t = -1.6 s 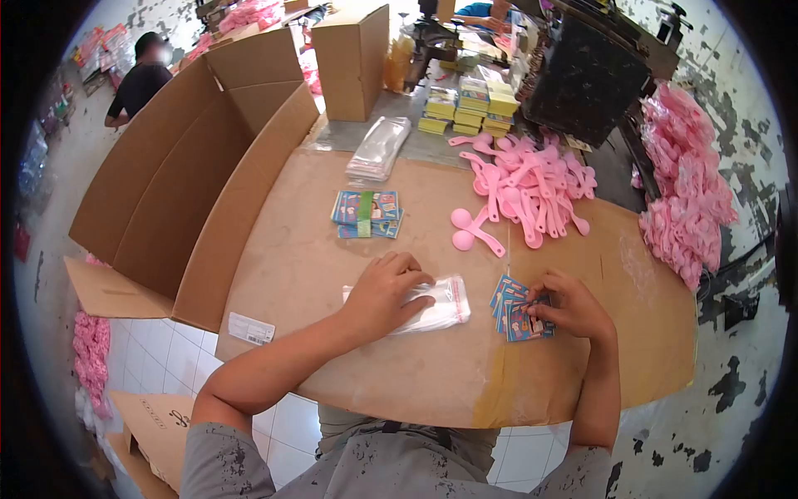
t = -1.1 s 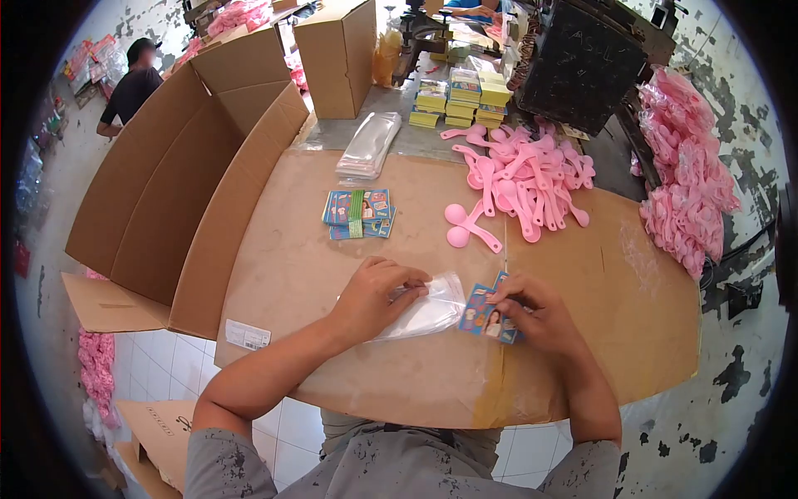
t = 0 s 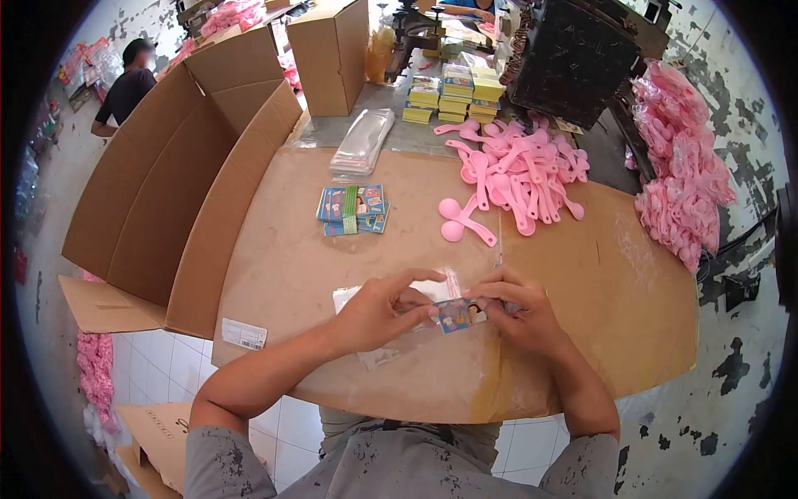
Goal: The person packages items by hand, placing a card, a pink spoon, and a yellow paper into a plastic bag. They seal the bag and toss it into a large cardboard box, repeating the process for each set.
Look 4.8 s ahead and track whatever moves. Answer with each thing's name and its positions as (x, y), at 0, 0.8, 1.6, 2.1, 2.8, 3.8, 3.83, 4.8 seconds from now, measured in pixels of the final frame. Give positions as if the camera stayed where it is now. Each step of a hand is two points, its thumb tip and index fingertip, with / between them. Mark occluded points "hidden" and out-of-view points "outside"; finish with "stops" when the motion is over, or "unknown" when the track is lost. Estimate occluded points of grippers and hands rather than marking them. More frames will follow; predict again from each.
blue picture card with yellow back: (463, 314) (418, 313) (416, 339) (429, 352) (436, 340) (412, 363) (412, 361) (417, 351)
clear plastic bag: (411, 332) (407, 321) (413, 335) (429, 336) (434, 330) (417, 349) (417, 349) (420, 339)
pink plastic spoon: (469, 222) (465, 218) (416, 331) (427, 341) (432, 320) (432, 330) (433, 329) (428, 315)
left hand: (432, 313)/(440, 277) (424, 292)/(432, 263) (430, 306)/(444, 297) (432, 318)/(447, 293) (431, 318)/(446, 289) (428, 325)/(442, 276) (428, 323)/(441, 275) (421, 309)/(434, 278)
right hand: (480, 307)/(471, 290) (491, 233)/(488, 218) (447, 316)/(431, 262) (457, 331)/(447, 319) (462, 292)/(456, 268) (470, 264)/(473, 250) (467, 269)/(470, 255) (658, 249)/(656, 234)

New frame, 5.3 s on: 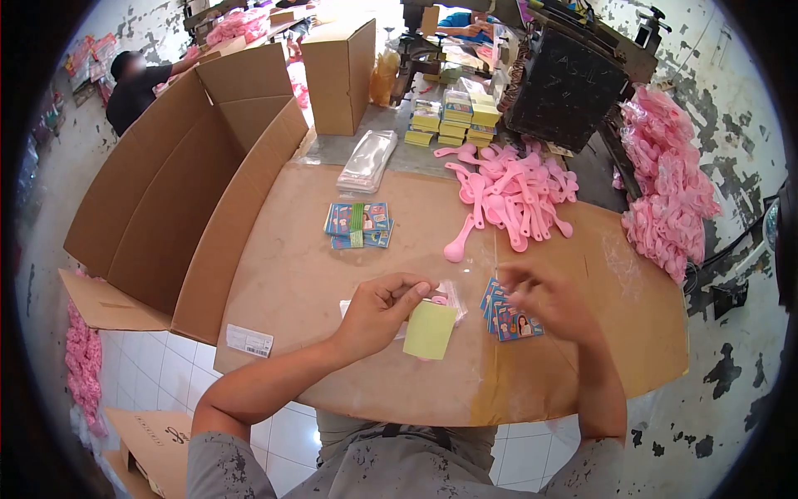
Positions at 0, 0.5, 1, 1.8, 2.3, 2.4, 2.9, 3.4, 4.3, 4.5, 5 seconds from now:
blue picture card with yellow back: (429, 329) (445, 332) (450, 332) (447, 319) (278, 151) (230, 138) hidden hidden hidden hidden hidden
clear plastic bag: (430, 324) (445, 326) (450, 327) (447, 317) (278, 151) (230, 138) hidden hidden hidden hidden hidden
pink plastic spoon: (438, 301) (448, 303) (449, 298) (450, 290) hidden hidden hidden hidden hidden hidden hidden
blue picture card with yellow back: (520, 324) (520, 324) (520, 324) (520, 324) (520, 324) (520, 324) (520, 314) (522, 310) (488, 287) (468, 312) (433, 314)
clear plastic bag: hidden hidden hidden hidden (405, 313) (405, 313) (415, 313) (418, 317) (413, 323) (413, 336) (414, 332)
left hand: (423, 288)/(433, 289) (429, 298)/(438, 291) (426, 308)/(437, 299) (426, 297)/(433, 280) (328, 207)/(335, 191) (367, 230)/(370, 211) (418, 304)/(418, 285) (415, 299)/(414, 292) (434, 315)/(436, 290) (436, 321)/(444, 294) (432, 313)/(436, 284)
right hand: (511, 297)/(504, 272) (466, 305)/(457, 299) (476, 305)/(469, 298) (466, 319)/(458, 295) (496, 284)/(493, 269) (505, 281)/(505, 263) (522, 305)/(523, 289) (529, 304)/(532, 291) (494, 283)/(495, 271) (480, 301)/(477, 286) (468, 304)/(458, 298)

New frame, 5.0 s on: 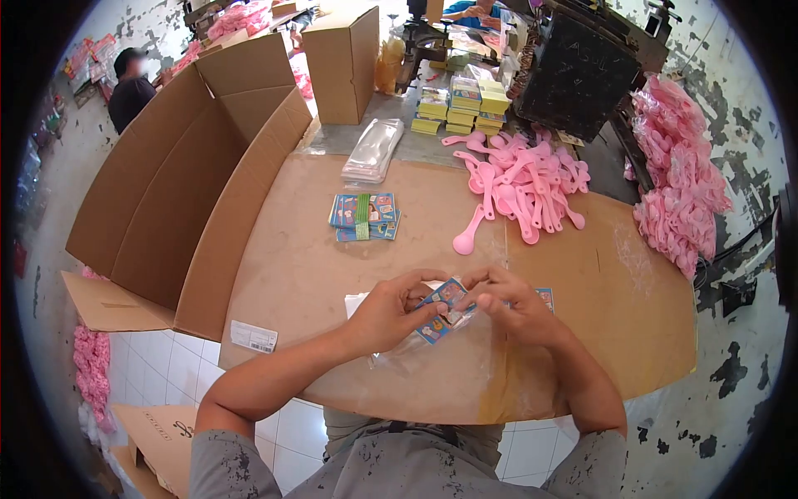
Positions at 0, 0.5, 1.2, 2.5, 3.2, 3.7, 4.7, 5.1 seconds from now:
blue picture card with yellow back: (441, 312) (438, 303) (428, 335) hidden (420, 361) (416, 339) (445, 319) (452, 320)
clear plastic bag: (421, 329) (422, 315) (422, 332) (431, 336) (421, 352) (419, 333) (445, 317) (452, 319)
pink plastic spoon: (463, 228) (454, 225) (476, 300) (453, 327) (400, 379) (405, 363) (443, 349) (448, 351)
left hand: (440, 309)/(445, 278) (435, 296)/(442, 271) (443, 309)/(451, 291) (445, 346)/(468, 307) (448, 334)/(452, 285) (441, 308)/(450, 284) (436, 292)/(445, 276) (436, 296)/(444, 287)
right hand: (477, 300)/(468, 293) (482, 238)/(470, 226) (506, 286)/(499, 282) (480, 319)/(481, 305) (449, 300)/(448, 284) (633, 259)/(631, 259) (469, 298)/(463, 285) (478, 296)/(470, 288)

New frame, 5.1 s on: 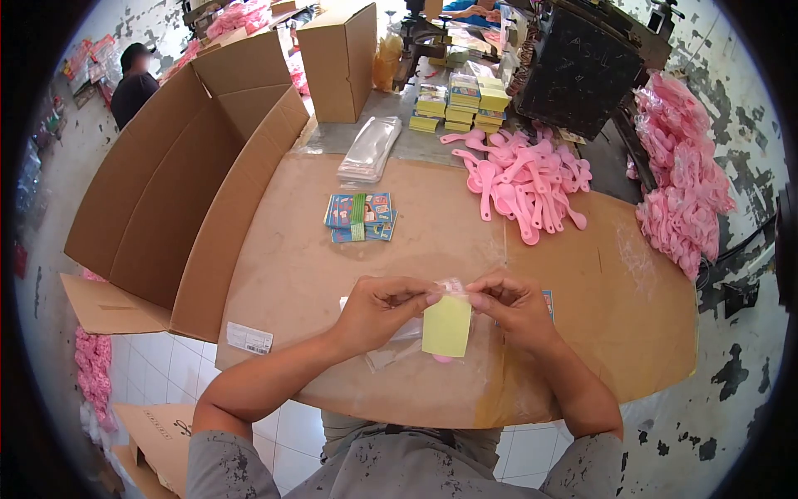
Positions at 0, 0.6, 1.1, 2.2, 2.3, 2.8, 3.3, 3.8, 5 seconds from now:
clear plastic bag: (446, 324) (450, 329) (448, 322) (232, 142) hidden hidden hidden hidden hidden
pink plastic spoon: (443, 357) (447, 362) (445, 357) (232, 142) hidden hidden hidden hidden hidden
blue picture card with yellow back: hidden hidden hidden (531, 307) (531, 304) (522, 294) (487, 297) (474, 314) (417, 320)
clear plastic bag: (397, 344) (397, 344) (397, 344) (415, 325) (414, 325) (411, 321) (410, 315) (412, 337) (409, 332)
left hand: (431, 300)/(440, 290) (426, 306)/(438, 298) (429, 299)/(436, 288) (426, 308)/(429, 281) (425, 308)/(427, 283) (419, 298)/(420, 286) (425, 284)/(426, 253) (436, 317)/(446, 284) (428, 301)/(434, 272)
right hand: (474, 300)/(467, 292) (479, 309)/(473, 301) (472, 311)/(466, 280) (538, 298)/(537, 283) (534, 297)/(537, 284) (527, 293)/(527, 284) (494, 293)/(492, 274) (474, 305)/(476, 280) (549, 188)/(552, 170)

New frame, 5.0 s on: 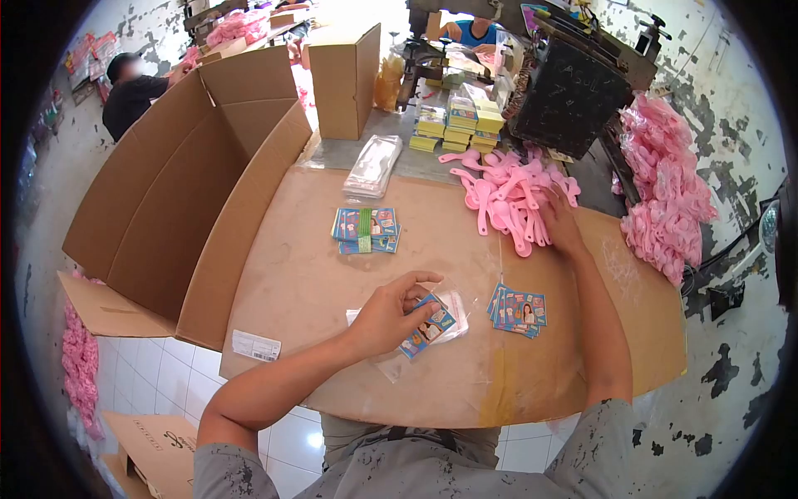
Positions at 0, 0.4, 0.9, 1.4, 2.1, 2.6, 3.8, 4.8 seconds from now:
blue picture card with yellow back: (426, 324) (424, 330) (427, 329) (434, 337) (425, 362) (418, 376) (496, 344) (445, 365)
clear plastic bag: (415, 337) (413, 339) (419, 334) (423, 345) (429, 355) (428, 363) (498, 342) (445, 354)
pink plastic spoon: hidden hidden (507, 262) (481, 294) (437, 353) (431, 373) (494, 346) hidden
pile of pink spoons: (515, 196) (482, 213) stops
left hand: (435, 307)/(439, 281) (436, 311)/(441, 299) (439, 311)/(443, 291) (446, 317)/(452, 298) (452, 322)/(463, 309) (449, 324)/(457, 315) (444, 327)/(457, 280) (445, 335)/(456, 286)
right hand: (540, 204)/(543, 187) (497, 239)/(499, 219) (514, 267)/(512, 250) (494, 282)/(501, 246) (476, 325)/(466, 300) (485, 343)/(476, 334) (512, 341)/(509, 327) (469, 305)/(465, 288)

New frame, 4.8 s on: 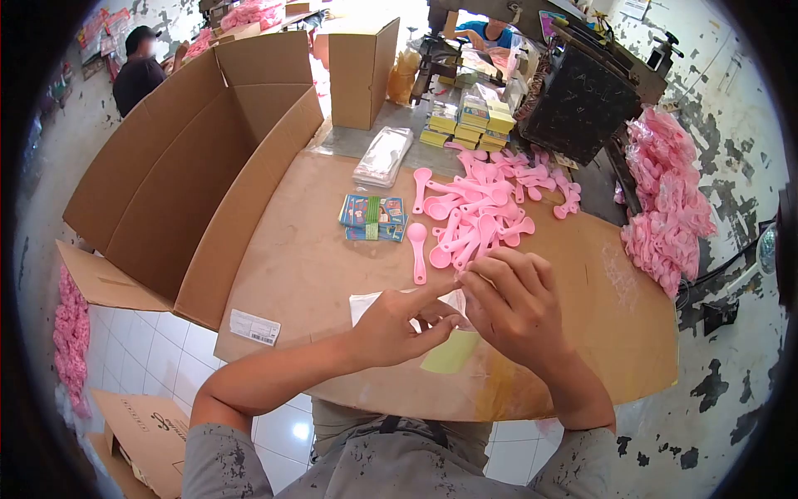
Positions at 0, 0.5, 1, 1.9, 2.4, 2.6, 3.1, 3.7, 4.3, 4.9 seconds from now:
blue picture card with yellow back: (450, 352) (451, 345) (454, 339) (463, 330) (462, 333) (463, 330) (467, 316) hidden hidden hidden
clear plastic bag: (450, 341) (451, 337) (455, 330) (463, 323) (463, 327) (463, 324) (467, 312) (234, 187) hidden hidden
blue picture card with yellow back: (527, 306) (527, 306) (527, 306) hidden hidden hidden hidden (527, 305) (507, 304) (462, 320)
clear plastic bag: hidden hidden hidden hidden hidden hidden hidden (427, 311) (427, 312) (414, 321)
left hand: (451, 323)/(464, 275) (450, 313)/(465, 285) (450, 304)/(457, 292) (446, 300)/(452, 291) (443, 303)/(449, 295) (444, 300)/(450, 292) (449, 317)/(456, 303) (436, 302)/(434, 284) (432, 304)/(434, 284) (435, 289)/(432, 279)
right hand: (477, 294)/(474, 276) (577, 293)/(579, 297) (631, 274)/(632, 261) (484, 303)/(478, 297) (486, 305)/(478, 301) (483, 303)/(477, 285) (487, 309)/(481, 289) (530, 306)/(530, 288) (516, 299)/(517, 291) (479, 329)/(468, 317)

